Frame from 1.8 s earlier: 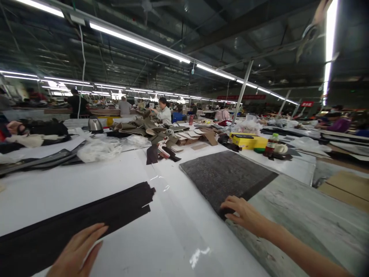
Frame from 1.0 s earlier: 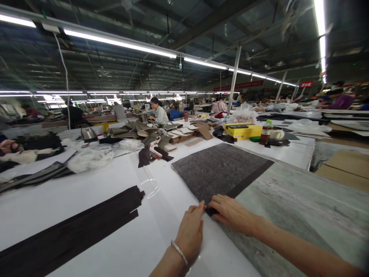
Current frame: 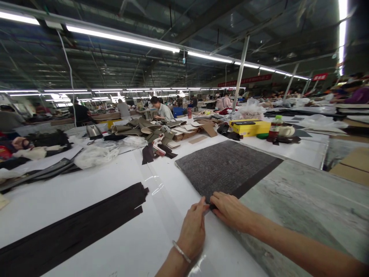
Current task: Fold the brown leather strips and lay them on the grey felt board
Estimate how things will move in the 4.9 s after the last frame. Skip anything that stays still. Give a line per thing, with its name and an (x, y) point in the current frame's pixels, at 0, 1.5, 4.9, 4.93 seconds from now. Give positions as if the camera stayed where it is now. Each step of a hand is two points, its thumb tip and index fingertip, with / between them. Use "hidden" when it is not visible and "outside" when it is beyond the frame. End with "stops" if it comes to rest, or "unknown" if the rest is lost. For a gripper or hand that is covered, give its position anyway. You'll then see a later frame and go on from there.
left hand: (201, 216)/(205, 198) (207, 222)/(220, 211) unknown
right hand: (217, 208)/(215, 208) (223, 217)/(222, 214) unknown

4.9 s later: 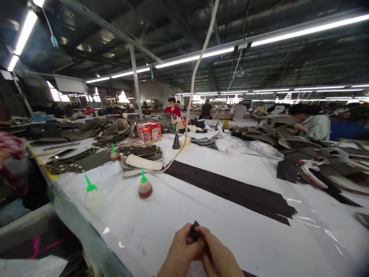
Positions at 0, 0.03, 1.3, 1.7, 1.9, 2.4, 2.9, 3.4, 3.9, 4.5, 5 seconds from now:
brown leather strip: (222, 256) (223, 258) outside outside (205, 257) (206, 253) (203, 248) (202, 247) (203, 248) (202, 247) (200, 244)
right hand: (204, 254)/(194, 231) (204, 254)/(194, 231) outside outside/(277, 270) (201, 242)/(195, 228) (175, 233)/(169, 227) (173, 228)/(166, 224) (173, 227)/(165, 225) (172, 226)/(163, 224) (170, 233)/(161, 222) (172, 232)/(159, 218)

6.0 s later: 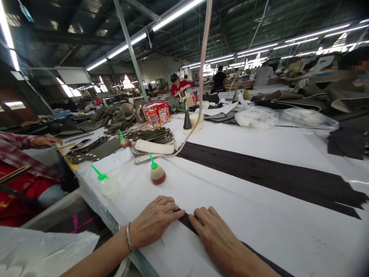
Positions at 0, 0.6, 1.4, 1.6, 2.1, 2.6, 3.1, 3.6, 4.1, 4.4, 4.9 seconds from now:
brown leather strip: (248, 249) (256, 259) (266, 272) outside outside outside outside outside outside outside outside
left hand: (173, 217)/(186, 215) (170, 217)/(190, 216) (201, 239)/(214, 230) (200, 242)/(217, 232) (196, 244)/(222, 235) (196, 242)/(226, 238) outside outside outside outside outside
right hand: (200, 225)/(192, 224) (217, 238)/(208, 237) (229, 248)/(222, 245) (238, 254)/(229, 249) (267, 273)/(253, 269) outside outside outside outside outside outside

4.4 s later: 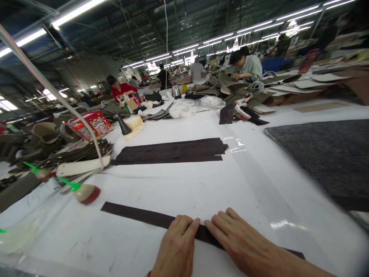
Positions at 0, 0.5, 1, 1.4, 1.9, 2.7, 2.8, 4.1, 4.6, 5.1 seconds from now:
brown leather strip: (186, 227) (184, 226) (184, 226) (180, 226) (183, 226) (185, 228) (183, 228) (157, 219) (167, 214) (184, 174)
left hand: (189, 235)/(203, 221) (190, 237)/(207, 224) (189, 243)/(212, 225) (192, 243)/(218, 229) (191, 241)/(221, 231) unknown
right hand: (223, 232)/(206, 227) (230, 235)/(221, 238) (237, 241)/(224, 236) (262, 250)/(242, 243) (292, 261)/(266, 252) outside/(308, 263) outside/(328, 270) unknown

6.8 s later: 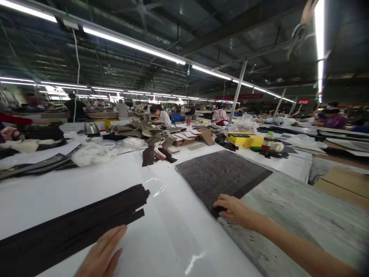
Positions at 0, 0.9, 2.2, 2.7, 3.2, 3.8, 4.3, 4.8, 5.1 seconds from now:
brown leather strip: (247, 189) (259, 186) hidden hidden hidden outside hidden hidden hidden
left hand: (129, 248)/(136, 226) (212, 221)/(217, 206) (213, 221)/(221, 213) (214, 224)/(221, 216) (215, 226)/(221, 215) outside unknown
right hand: (223, 211)/(215, 208) (238, 200)/(233, 203) unknown

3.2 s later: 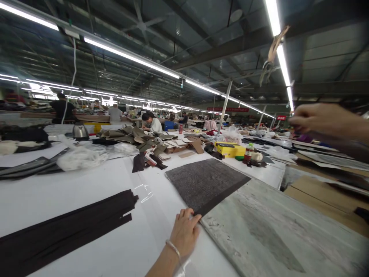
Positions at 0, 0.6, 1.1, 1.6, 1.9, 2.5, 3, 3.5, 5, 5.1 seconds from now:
left hand: (197, 227)/(203, 218) outside unknown
right hand: (302, 106)/(284, 128) outside unknown

